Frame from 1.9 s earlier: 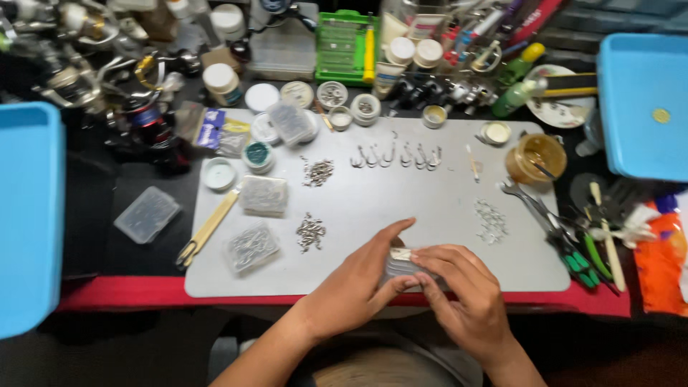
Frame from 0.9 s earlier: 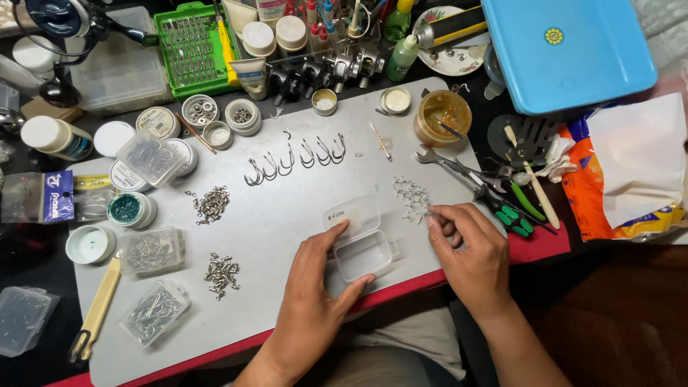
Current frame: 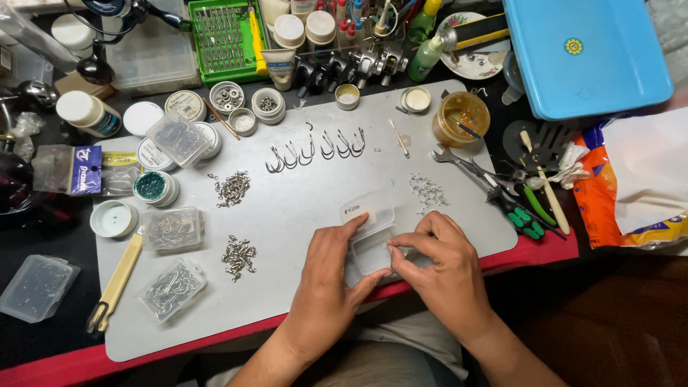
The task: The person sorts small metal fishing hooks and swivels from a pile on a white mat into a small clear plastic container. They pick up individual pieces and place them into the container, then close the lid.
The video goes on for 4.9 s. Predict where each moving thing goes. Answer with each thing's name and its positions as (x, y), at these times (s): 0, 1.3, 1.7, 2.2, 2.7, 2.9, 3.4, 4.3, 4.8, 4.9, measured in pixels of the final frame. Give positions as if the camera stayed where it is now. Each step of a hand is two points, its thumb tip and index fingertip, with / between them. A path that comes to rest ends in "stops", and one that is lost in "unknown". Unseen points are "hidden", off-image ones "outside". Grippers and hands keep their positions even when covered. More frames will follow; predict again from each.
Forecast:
small silver fishing hook: hidden (407, 239) (385, 234) hidden hidden hidden hidden hidden hidden hidden
right hand: (395, 247)/(390, 241) (419, 247)/(414, 245) (391, 238)/(385, 229) (401, 242)/(392, 229) (431, 221)/(430, 211) (425, 218)/(427, 213) (392, 240)/(390, 230) (427, 211)/(426, 206) (402, 243)/(396, 229) (438, 219)/(434, 204)

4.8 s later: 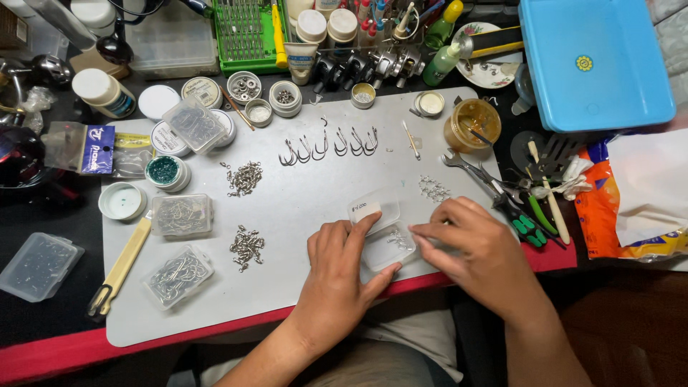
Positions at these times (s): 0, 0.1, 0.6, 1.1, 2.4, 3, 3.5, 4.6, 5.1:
right hand: (414, 242)/(408, 228) (449, 220)/(446, 206) (454, 207)/(457, 199) (448, 224)/(447, 214) (466, 200)/(460, 191) (449, 200)/(446, 193) (451, 200)/(452, 197) (440, 216)/(444, 211) (401, 246)/(402, 239)

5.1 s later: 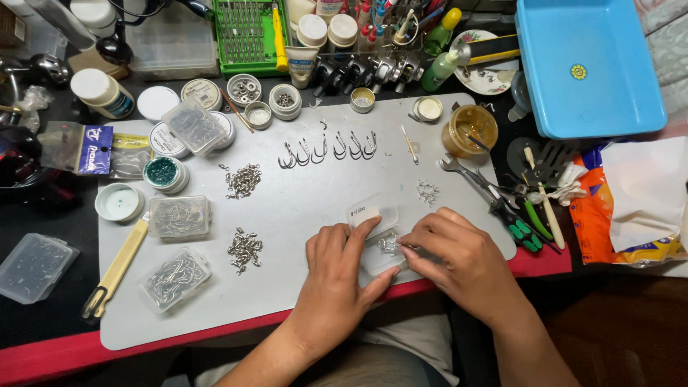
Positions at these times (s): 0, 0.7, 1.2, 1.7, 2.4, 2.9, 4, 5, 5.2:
right hand: (400, 250)/(402, 242) (434, 205)/(438, 194) (445, 205)/(440, 200) (449, 219)/(450, 208) (436, 222)/(425, 211) (444, 211)/(446, 206) (433, 200)/(435, 197) (441, 193)/(442, 183) (444, 194)/(444, 191)

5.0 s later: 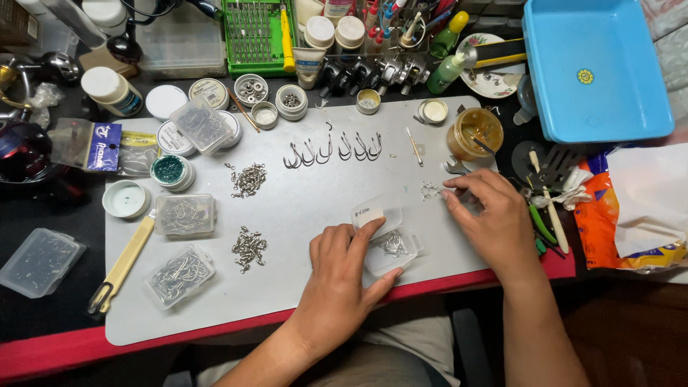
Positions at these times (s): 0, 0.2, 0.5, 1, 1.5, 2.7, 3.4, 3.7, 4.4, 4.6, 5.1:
small silver fishing hook: hidden hidden hidden hidden hidden hidden (424, 186) (425, 185) (399, 244) hidden hidden
left hand: (398, 271)/(381, 223) (399, 270)/(380, 223) (399, 270)/(380, 223) (399, 271)/(381, 224) (399, 270)/(382, 223) (399, 271)/(381, 222) (398, 271)/(379, 222) (398, 271)/(381, 222) (397, 271)/(377, 223) (391, 266)/(373, 223) (376, 273)/(332, 207)
right hand: (446, 195)/(447, 184) (448, 196)/(449, 193) (427, 228)/(427, 224) (452, 197)/(449, 191) (443, 188)/(444, 182) (431, 196)/(431, 192) (435, 204)/(433, 202) (430, 187)/(433, 179) (405, 249)/(403, 243) (418, 239)/(414, 224) (411, 237)/(408, 203)

